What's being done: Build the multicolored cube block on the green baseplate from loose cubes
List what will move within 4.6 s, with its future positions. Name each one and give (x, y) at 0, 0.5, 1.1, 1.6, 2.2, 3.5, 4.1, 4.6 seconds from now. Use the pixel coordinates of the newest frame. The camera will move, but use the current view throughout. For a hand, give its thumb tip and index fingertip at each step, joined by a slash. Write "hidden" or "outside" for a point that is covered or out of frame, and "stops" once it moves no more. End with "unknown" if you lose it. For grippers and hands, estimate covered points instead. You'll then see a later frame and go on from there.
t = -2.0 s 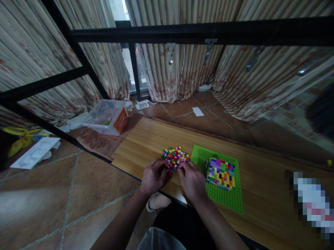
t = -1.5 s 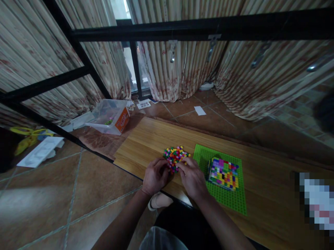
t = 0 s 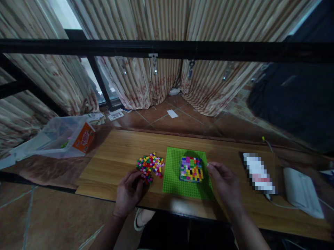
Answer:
small pink cube: (208, 165) (201, 161) (199, 159) (199, 160) (212, 155) (197, 157) (194, 158) hidden
right hand: (208, 166)/(207, 165) (202, 162)/(202, 161) (200, 161)/(199, 159) (201, 164)/(199, 159) (213, 154)/(214, 153) (201, 161)/(197, 157) (198, 161)/(193, 159) (205, 165)/(202, 160)

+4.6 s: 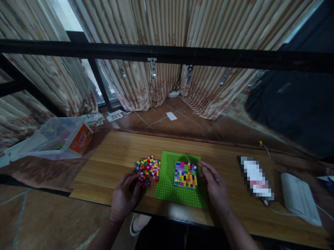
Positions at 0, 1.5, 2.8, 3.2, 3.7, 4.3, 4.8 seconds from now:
small yellow cube: hidden hidden hidden hidden (210, 171) (200, 163) (199, 165)
left hand: (139, 182)/(140, 177) (138, 184)/(141, 179) (167, 214)/(165, 215) (175, 222)/(172, 226) (153, 179)/(153, 180) (157, 172)/(157, 168) (194, 178)/(197, 167)
right hand: (203, 169)/(200, 164) (151, 160)/(150, 158) (163, 216)/(161, 211) (170, 226)/(167, 210) (212, 175)/(208, 172) (202, 166)/(199, 165) (200, 166)/(199, 164)

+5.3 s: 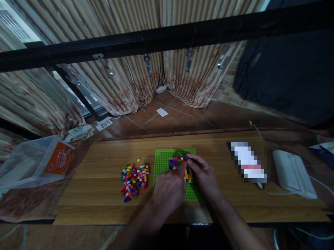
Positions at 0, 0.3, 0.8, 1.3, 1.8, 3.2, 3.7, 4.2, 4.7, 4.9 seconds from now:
small white cube: hidden hidden hidden hidden hidden hidden (139, 165) (152, 173) (191, 162) (190, 161)
left hand: (182, 179)/(186, 163) (182, 179)/(185, 163) (175, 175)/(181, 171) (172, 185)/(178, 185) (175, 212)/(183, 220) (131, 200)/(128, 188) (129, 200)/(127, 188) (127, 197)/(125, 188) (171, 159)/(174, 153) (186, 154)/(190, 158)
right hand: (189, 162)/(187, 156) (187, 161)/(186, 157) (194, 167)/(190, 161) (179, 197)/(172, 189) (180, 224)/(176, 228) (141, 167)/(141, 170) (140, 166)/(140, 169) (154, 173)/(150, 172) (193, 165)/(192, 163) (193, 165)/(191, 161)

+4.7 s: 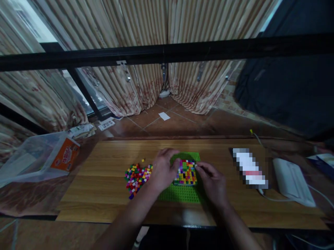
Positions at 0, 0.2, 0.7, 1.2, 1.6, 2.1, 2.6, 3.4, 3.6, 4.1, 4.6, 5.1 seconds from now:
small white cube: hidden hidden hidden hidden hidden hidden hidden hidden hidden hidden (168, 181) (195, 170)
left hand: (178, 160)/(180, 155) (191, 157)/(195, 160) (193, 161)/(194, 163) (194, 165)/(194, 163) (194, 165)/(194, 163) (184, 155)/(187, 157) (183, 157)/(186, 156) (105, 196)/(105, 187) (107, 192)/(109, 185) (110, 191)/(113, 186) stops
right hand: (198, 167)/(196, 165) (197, 168)/(196, 164) (198, 168)/(196, 162) (198, 168)/(196, 161) (198, 167)/(197, 160) (196, 158)/(190, 159) (192, 160)/(188, 160) (146, 192)/(143, 191) (146, 185)/(144, 184) (146, 183)/(146, 184) (170, 183)/(167, 180) (196, 172)/(196, 169)

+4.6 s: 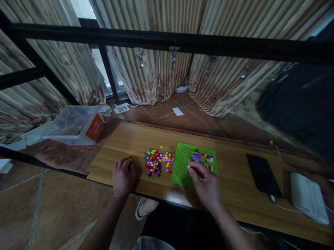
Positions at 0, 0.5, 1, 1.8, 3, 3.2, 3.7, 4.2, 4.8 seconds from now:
small white cube: (189, 167) (214, 163) (209, 160) (209, 159) hidden hidden (212, 161) stops
left hand: (132, 164)/(133, 160) (132, 163)/(133, 160) (133, 164)/(134, 160) (132, 163)/(134, 160) (206, 162)/(212, 148) stops
right hand: (191, 168)/(187, 165) (216, 165)/(214, 162) (211, 162)/(209, 161) (211, 161)/(207, 160) (210, 159)/(207, 161) (210, 158)/(207, 160) (214, 164)/(211, 163) (211, 161)/(213, 160) (215, 162)/(214, 159)

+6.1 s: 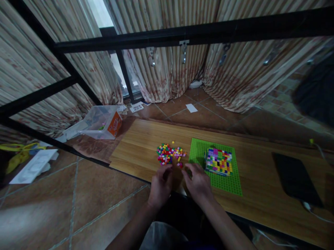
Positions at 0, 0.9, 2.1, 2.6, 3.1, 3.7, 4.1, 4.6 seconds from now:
small red cube: hidden (199, 180) (237, 168) (230, 156) (231, 157) (228, 153) stops
left hand: (172, 174)/(174, 167) (200, 182)/(197, 183) (205, 178)/(202, 178) (200, 178)/(197, 179) (200, 179)/(197, 180) (200, 180)/(197, 180) (202, 178)/(198, 178) (211, 161)/(211, 162)
right hand: (185, 170)/(183, 167) (200, 184)/(198, 179) (245, 171)/(239, 168) (233, 159)/(232, 156) (233, 159)/(234, 157) (232, 153)/(230, 153) (235, 154)/(231, 154) (243, 169)/(237, 166)

